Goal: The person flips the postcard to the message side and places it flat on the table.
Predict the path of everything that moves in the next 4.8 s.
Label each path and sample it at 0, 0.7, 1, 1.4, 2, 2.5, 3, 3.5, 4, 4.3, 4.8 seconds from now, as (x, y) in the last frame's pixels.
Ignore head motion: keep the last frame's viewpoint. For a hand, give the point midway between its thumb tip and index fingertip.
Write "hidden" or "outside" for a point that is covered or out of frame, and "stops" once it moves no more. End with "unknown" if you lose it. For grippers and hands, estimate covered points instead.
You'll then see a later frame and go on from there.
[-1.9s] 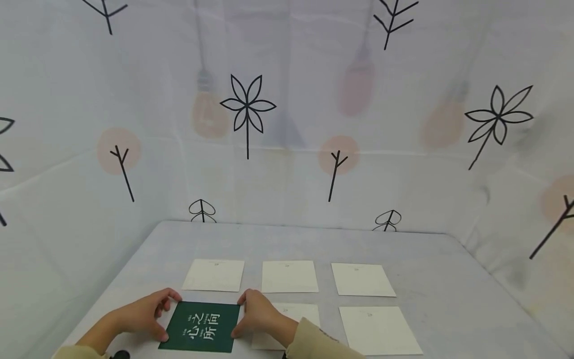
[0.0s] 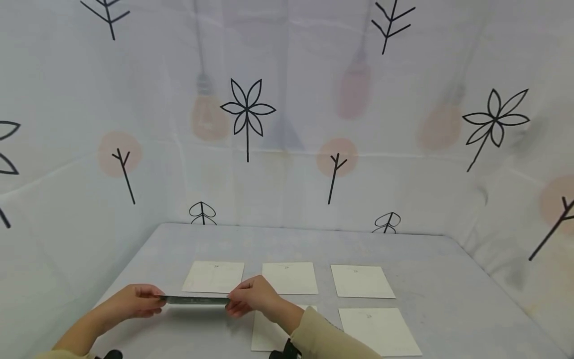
green postcard with white back: (196, 300) (196, 301) (198, 305) (198, 316) (197, 321) stops
left hand: (170, 304) (173, 303) (174, 303) (176, 313) (176, 318) (177, 318) (181, 311) (205, 289) (227, 281) (241, 278) unknown
right hand: (234, 301) (237, 300) (238, 303) (238, 312) (238, 314) (238, 313) (239, 307) (249, 294) (270, 285) (281, 282) unknown

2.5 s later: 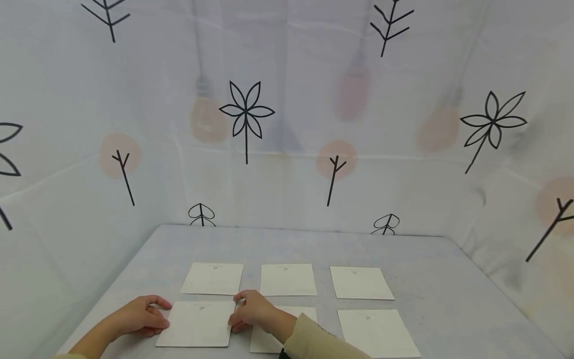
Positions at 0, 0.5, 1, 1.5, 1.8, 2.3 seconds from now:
left hand: (176, 320) (180, 312) (204, 291) (227, 282) (240, 279) unknown
right hand: (237, 315) (238, 308) (248, 296) (269, 287) (280, 283) unknown

